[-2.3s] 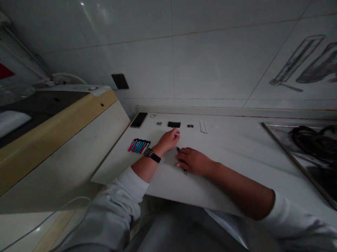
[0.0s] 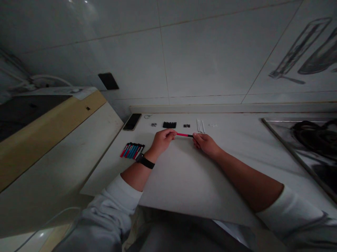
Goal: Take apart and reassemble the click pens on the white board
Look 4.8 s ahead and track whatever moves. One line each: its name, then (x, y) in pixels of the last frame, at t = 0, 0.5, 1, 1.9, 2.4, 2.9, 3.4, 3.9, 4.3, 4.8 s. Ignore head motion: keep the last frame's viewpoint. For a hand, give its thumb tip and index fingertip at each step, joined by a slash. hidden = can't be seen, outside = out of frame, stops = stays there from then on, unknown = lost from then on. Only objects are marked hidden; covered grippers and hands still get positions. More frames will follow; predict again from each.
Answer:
black pen grip section: (191, 136) (190, 137) (190, 136) (192, 137) (193, 138) (195, 138) (198, 138) (197, 138) stops
left hand: (175, 133)/(176, 135) (175, 134)/(176, 132) (175, 135)/(175, 132) (176, 135)/(175, 133) (176, 135)/(175, 134) (176, 137)/(176, 135) (172, 137)/(174, 135) (175, 138)/(179, 138) (175, 138)/(180, 138) (171, 130)/(168, 129)
right hand: (193, 133)/(196, 144) (192, 136)/(191, 142) (191, 138)/(191, 139) (191, 138)/(190, 139) (190, 140)/(190, 139) (191, 139)/(190, 141) (194, 140)/(193, 140) (190, 138)/(192, 139) stops

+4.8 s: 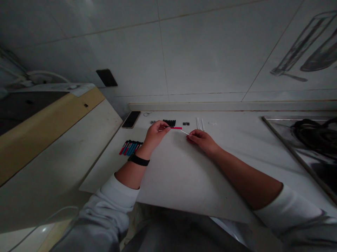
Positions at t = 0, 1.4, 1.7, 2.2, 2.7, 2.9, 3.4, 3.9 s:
red pen barrel: (174, 128) (140, 150) stops
black pen grip section: (194, 136) hidden hidden (187, 139) (186, 138) (186, 138) (185, 138) (181, 133)
white ink refill: (186, 133) (184, 134) (184, 134) (190, 128) (196, 124) (200, 121) (209, 113) (205, 125)
left hand: (170, 128)/(167, 127) (145, 144)/(145, 144) (149, 139)/(149, 138) (188, 144)/(186, 142) (186, 143)/(186, 140) (186, 143)/(187, 139) (185, 142)/(186, 138) (181, 138)/(181, 133)
right hand: (188, 136)/(190, 138) (188, 137)/(190, 138) (188, 137)/(189, 138) (188, 134)/(187, 135) (193, 128)/(193, 130) (196, 124)/(196, 126) (207, 116)/(206, 116) (206, 123)/(206, 120)

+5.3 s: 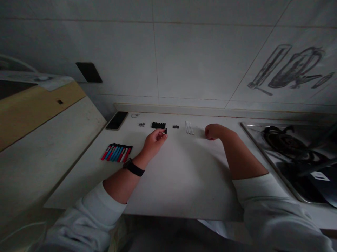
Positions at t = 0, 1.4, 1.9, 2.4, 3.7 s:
black pen grip section: (165, 132) (167, 137) (168, 135) stops
small dark pen tip: hidden hidden (173, 138) (182, 122) (179, 126)
left hand: (167, 136)/(166, 132) (169, 141)/(170, 138) (165, 135)/(166, 132) stops
right hand: (210, 138)/(208, 138) (168, 137)/(171, 137) (170, 139)/(172, 136) (183, 121)/(181, 121) (180, 126)/(178, 122)

